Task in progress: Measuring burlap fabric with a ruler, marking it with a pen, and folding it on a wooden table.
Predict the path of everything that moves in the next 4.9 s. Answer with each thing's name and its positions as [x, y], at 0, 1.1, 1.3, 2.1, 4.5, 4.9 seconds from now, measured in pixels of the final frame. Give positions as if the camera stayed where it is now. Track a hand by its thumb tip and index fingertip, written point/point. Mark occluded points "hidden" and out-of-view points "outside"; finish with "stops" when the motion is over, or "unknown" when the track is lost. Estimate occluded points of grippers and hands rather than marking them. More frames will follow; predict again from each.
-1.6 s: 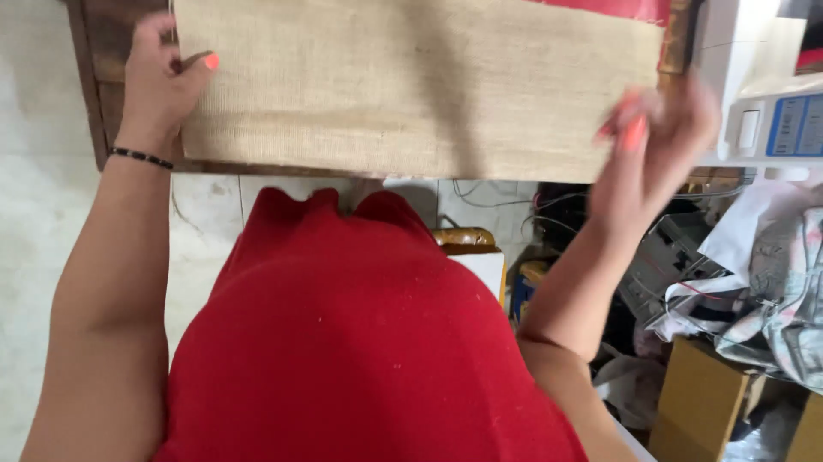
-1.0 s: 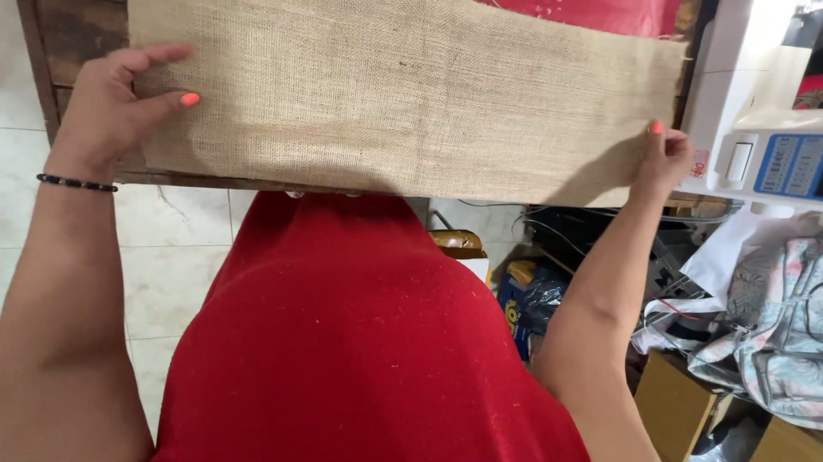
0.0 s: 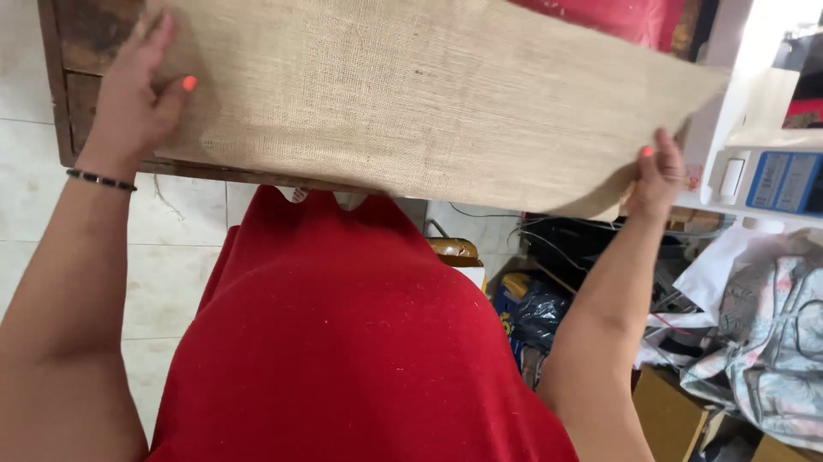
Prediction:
left hand: [183, 82]/[175, 19] [208, 50]/outside [277, 91]/[255, 38] [320, 184]/[315, 125] outside outside
right hand: [645, 149]/[666, 132] [616, 147]/[625, 136] [555, 127]/[570, 113] [568, 175]/[606, 156] [578, 59]/[620, 22] [614, 57]/[663, 12]

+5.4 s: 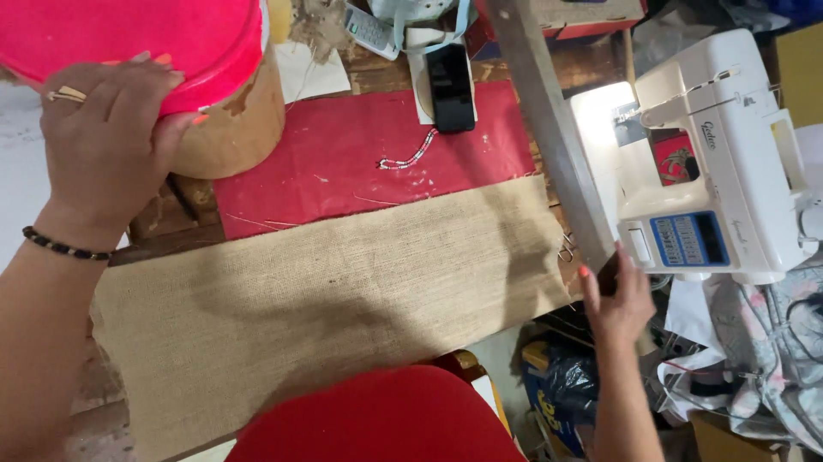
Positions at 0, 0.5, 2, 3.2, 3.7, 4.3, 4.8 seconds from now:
long wooden ruler: [561, 144] outside outside [510, 12] stops
brown cylindrical tub: [219, 122] [232, 111] [242, 90] [141, 126] [147, 124] outside outside
round pink lid: [129, 32] [132, 6] [206, 49] outside outside outside outside
left hand: [204, 108]/[173, 81] [192, 109]/[167, 74] [431, 22]/outside [254, 89]/[38, 76] [269, 80]/[26, 41] outside/[18, 299] outside
right hand: [588, 267]/[624, 242] [676, 12]/outside [600, 51]/[591, 42] [193, 114]/[183, 64] [191, 86]/[186, 42] outside outside

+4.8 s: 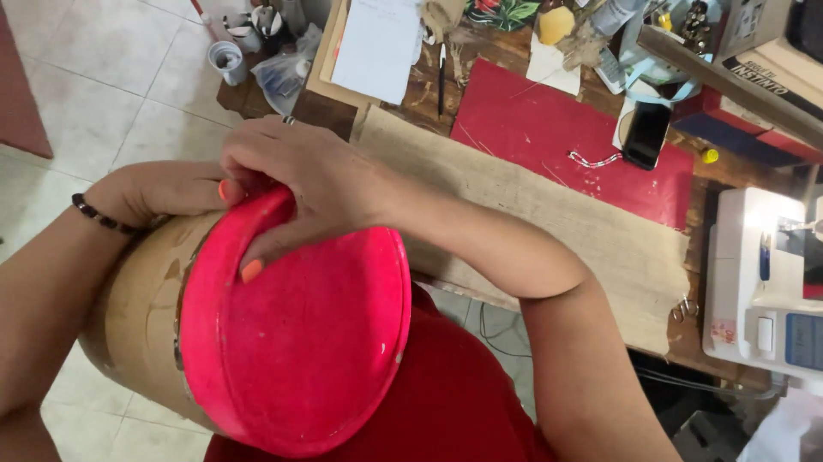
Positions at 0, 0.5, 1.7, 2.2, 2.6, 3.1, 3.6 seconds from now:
brown cylindrical tub: [148, 314] [169, 325] hidden hidden hidden hidden hidden
round pink lid: [298, 321] [318, 350] [738, 230] [710, 263] [661, 260] [532, 252] [485, 327]
left hand: [232, 189]/[289, 223] [273, 216]/[308, 234] unknown
right hand: [243, 278]/[257, 192] [296, 322]/[304, 221] [769, 298]/[749, 251] [715, 303]/[702, 287] [669, 292]/[651, 283] [535, 288]/[523, 278] [498, 378]/[485, 365]

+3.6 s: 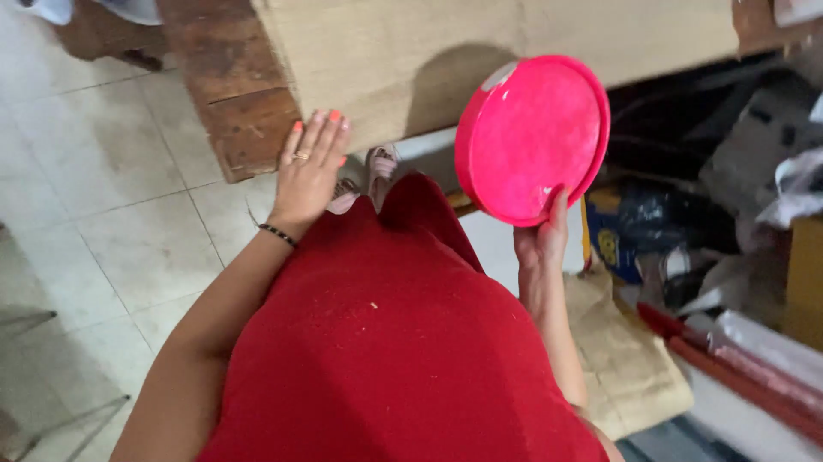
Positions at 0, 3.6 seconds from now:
loose folded burlap piece: [620, 359] [382, 343]
left hand: [346, 154]/[348, 123] [336, 287]/[335, 239]
right hand: [573, 182]/[553, 177] [530, 242]/[553, 260]

